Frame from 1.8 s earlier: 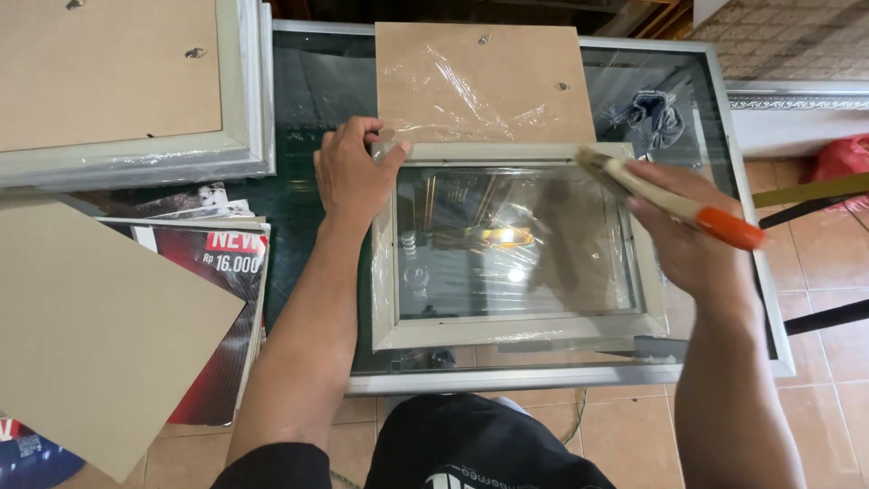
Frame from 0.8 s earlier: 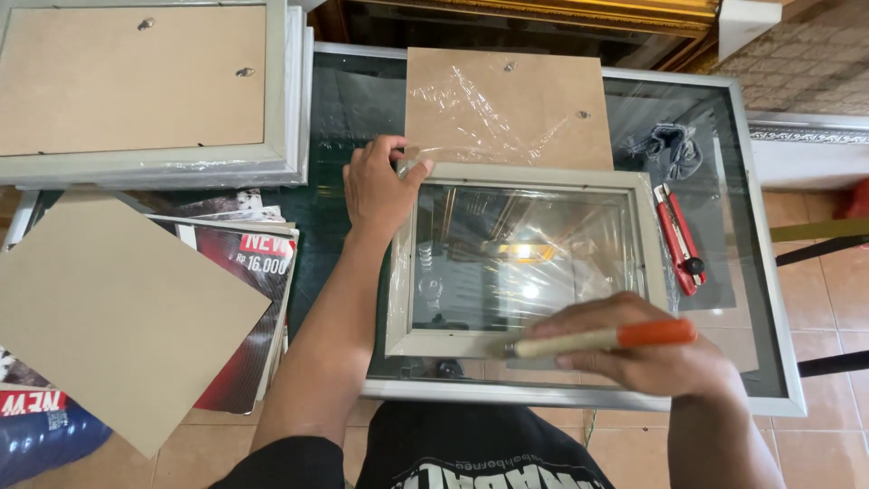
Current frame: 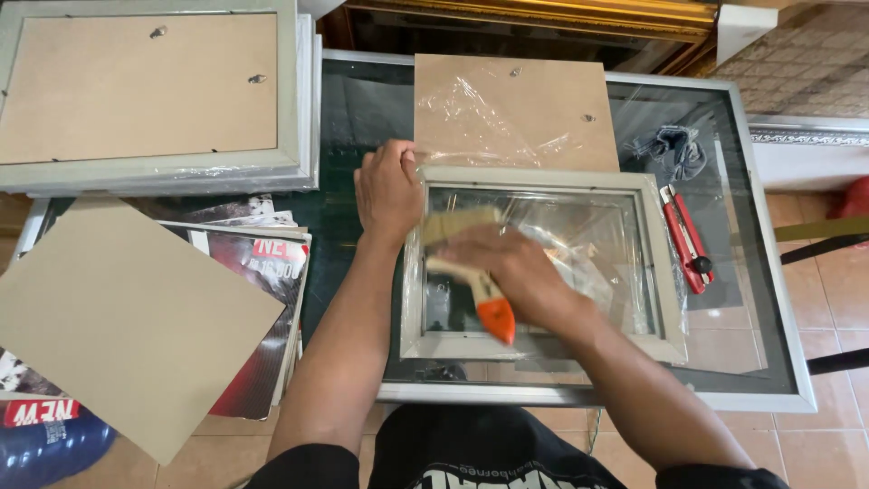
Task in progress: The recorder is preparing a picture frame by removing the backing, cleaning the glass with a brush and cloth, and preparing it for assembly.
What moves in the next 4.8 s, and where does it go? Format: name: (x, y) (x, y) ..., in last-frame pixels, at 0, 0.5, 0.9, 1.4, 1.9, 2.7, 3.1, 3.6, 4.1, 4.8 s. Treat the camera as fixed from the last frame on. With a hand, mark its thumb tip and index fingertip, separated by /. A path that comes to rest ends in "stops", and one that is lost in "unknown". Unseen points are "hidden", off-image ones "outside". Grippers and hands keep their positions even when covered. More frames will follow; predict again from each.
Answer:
wide paintbrush with orange-tipped wooden handle: (468, 269) (505, 233) (501, 254) (612, 186) (448, 173) (484, 229) (590, 239) (402, 201) (614, 276) (459, 176)
left hand: (410, 151)/(411, 144) (484, 179)/(505, 182) (518, 281)/(537, 254) (631, 196)/(637, 170) (461, 182)/(464, 157) (502, 241)/(494, 217) (615, 252)/(608, 218) (421, 197)/(415, 194) (630, 275)/(628, 261) (465, 165)/(471, 143)
right hand: (464, 274)/(443, 256) (499, 247)/(511, 227) (637, 175)/(631, 171) (666, 160)/(631, 159) (640, 172)/(628, 167) (649, 173)/(632, 165) (647, 177)/(633, 169) (645, 174)/(631, 167) (646, 172)/(632, 168) (636, 173)/(629, 166)

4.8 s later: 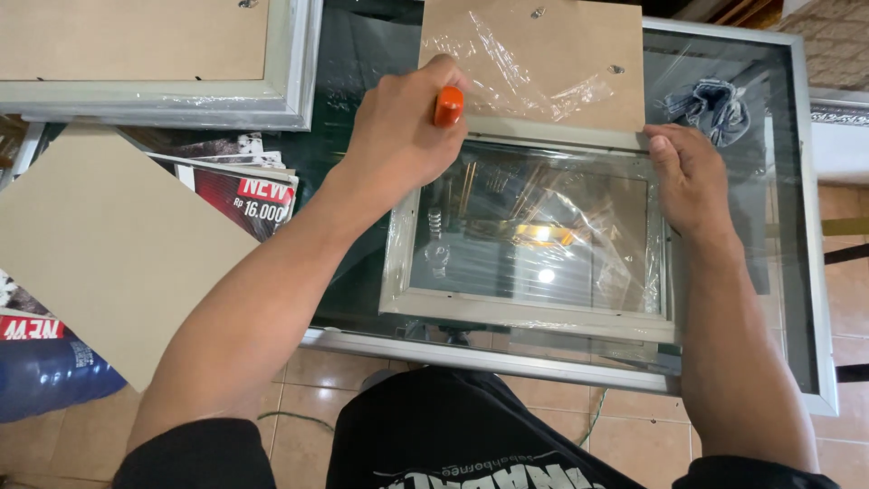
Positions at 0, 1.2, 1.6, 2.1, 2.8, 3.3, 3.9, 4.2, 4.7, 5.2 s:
wide paintbrush with orange-tipped wooden handle: (445, 125) (581, 164) (407, 101) (659, 146) (660, 240) (428, 202) (635, 223) (473, 216) (629, 178) (402, 127)
left hand: (452, 112)/(461, 88) (597, 156)/(598, 145) (430, 96)/(425, 79) (675, 154)/(677, 130) (686, 261)/(689, 232) (444, 210)/(431, 189) (649, 223)/(644, 213) (488, 212)/(488, 204) (638, 179)/(637, 168) (418, 119)/(415, 112)
right hand: (656, 139)/(649, 131) (702, 133)/(668, 120) (684, 134)/(663, 121) (746, 137)/(681, 111) (728, 137)/(690, 108) (716, 137)/(688, 111) (708, 137)/(684, 112) (705, 137)/(683, 113) (704, 139)/(681, 114) (688, 143)/(682, 117)

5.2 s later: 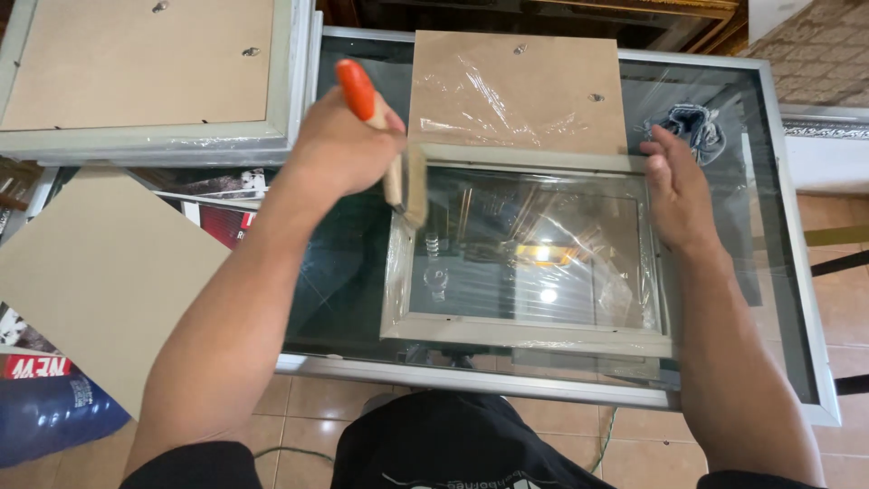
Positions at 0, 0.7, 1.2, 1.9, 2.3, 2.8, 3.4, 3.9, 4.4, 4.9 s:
wide paintbrush with orange-tipped wooden handle: (390, 149) (658, 155) (469, 171) (573, 176) (570, 216) (481, 216) (627, 238) (575, 300) (436, 285) (647, 262)
left hand: (404, 142)/(402, 135) (451, 143)/(436, 123) (411, 145)/(405, 144) (407, 141)/(402, 143) stops
right hand: (662, 153)/(657, 129) (577, 251)/(638, 139) (427, 245)/(444, 147) (519, 254)/(538, 213) (532, 276)/(546, 205) (422, 286)/(450, 180) (581, 296)/(621, 217) (543, 355)/(557, 325) (400, 353)/(424, 298) (625, 330)/(658, 241)

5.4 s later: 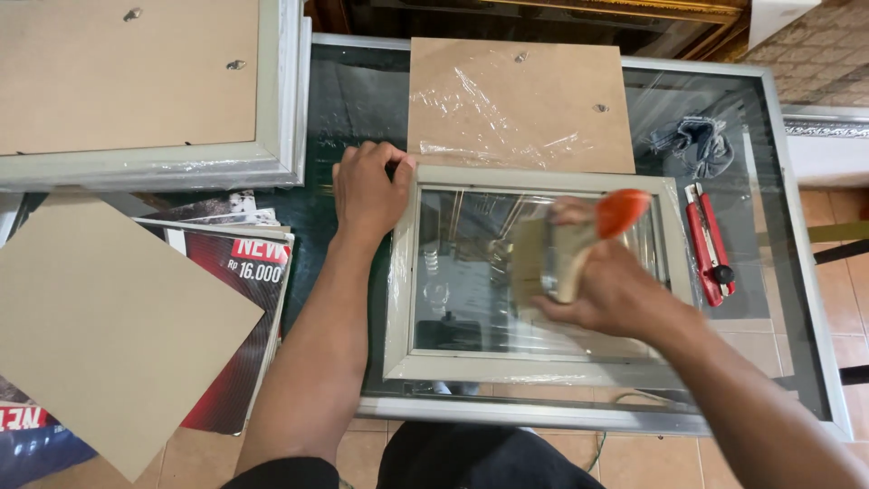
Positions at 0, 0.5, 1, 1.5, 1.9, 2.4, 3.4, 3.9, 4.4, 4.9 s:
wide paintbrush with orange-tipped wooden handle: (573, 251) (463, 203) (656, 194) (571, 178) (696, 166) (674, 312) (553, 326) (505, 329) (471, 397) (792, 288)
right hand: (537, 310)/(544, 235) (426, 288)/(450, 174) (630, 273)/(684, 181) (531, 241)/(534, 169) (675, 197)/(686, 157) (688, 330)/(663, 310) (567, 336)/(553, 319) (526, 359)/(536, 353) (505, 407)/(469, 373) (829, 286)/(825, 275)

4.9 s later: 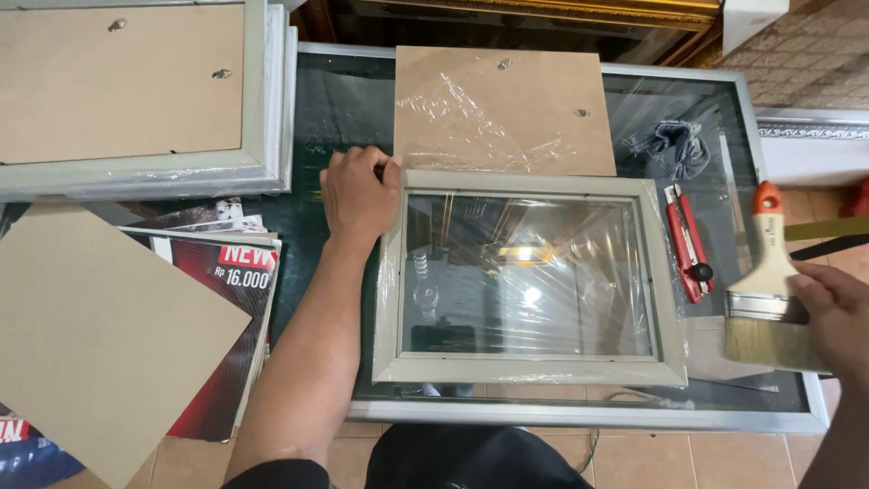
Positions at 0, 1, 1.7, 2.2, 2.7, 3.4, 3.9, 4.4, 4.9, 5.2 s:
wide paintbrush with orange-tipped wooden handle: (771, 283) (740, 275) stops
blue denim rag: (675, 147) (529, 241) (535, 221) (514, 232) (501, 228) (525, 225) (523, 234) (553, 220) (626, 213) (540, 209)
left hand: (398, 161)/(388, 172) (496, 227)/(484, 176) (497, 202)/(483, 189) (522, 234)/(517, 220) (505, 227)/(511, 213) (511, 240)/(505, 217) (512, 244)/(507, 212) (455, 188)/(444, 162) (403, 165)/(392, 162) (402, 164)/(395, 164)
right hand: (806, 280)/(802, 270) (540, 234)/(556, 223) (555, 225)/(558, 201) (526, 241)/(535, 203) (547, 245)/(530, 230) (535, 259)/(522, 200) (532, 249)/(536, 222) (559, 223)/(564, 210) (636, 228)/(643, 213) (541, 221)/(555, 207)

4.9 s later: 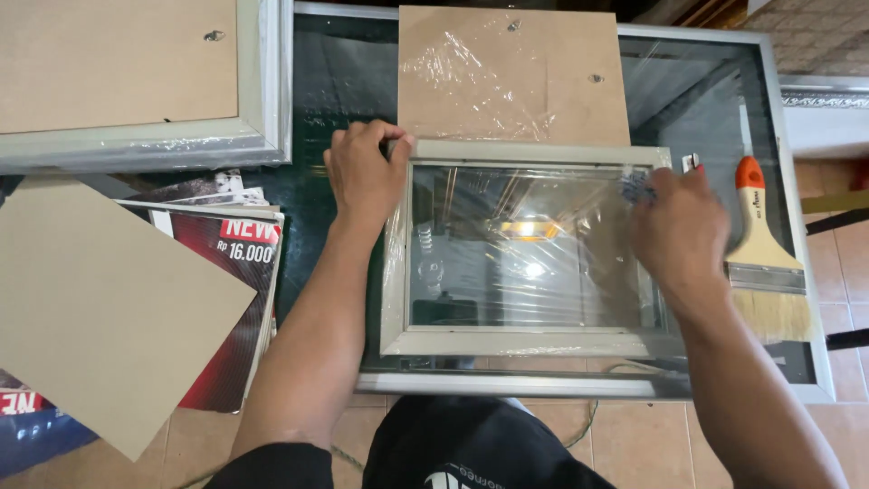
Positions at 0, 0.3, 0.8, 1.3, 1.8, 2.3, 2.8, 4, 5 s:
blue denim rag: (638, 187) (554, 184) (599, 192) (431, 212) (447, 218) (416, 282) (504, 231) (612, 189) (534, 253)
right hand: (647, 203)/(655, 188) (550, 197)/(565, 183) (601, 207)/(609, 187) (444, 230)/(439, 220) (467, 234)/(461, 215) (429, 305)/(420, 285) (500, 240)/(502, 228) (618, 190)/(616, 186) (540, 264)/(547, 253)

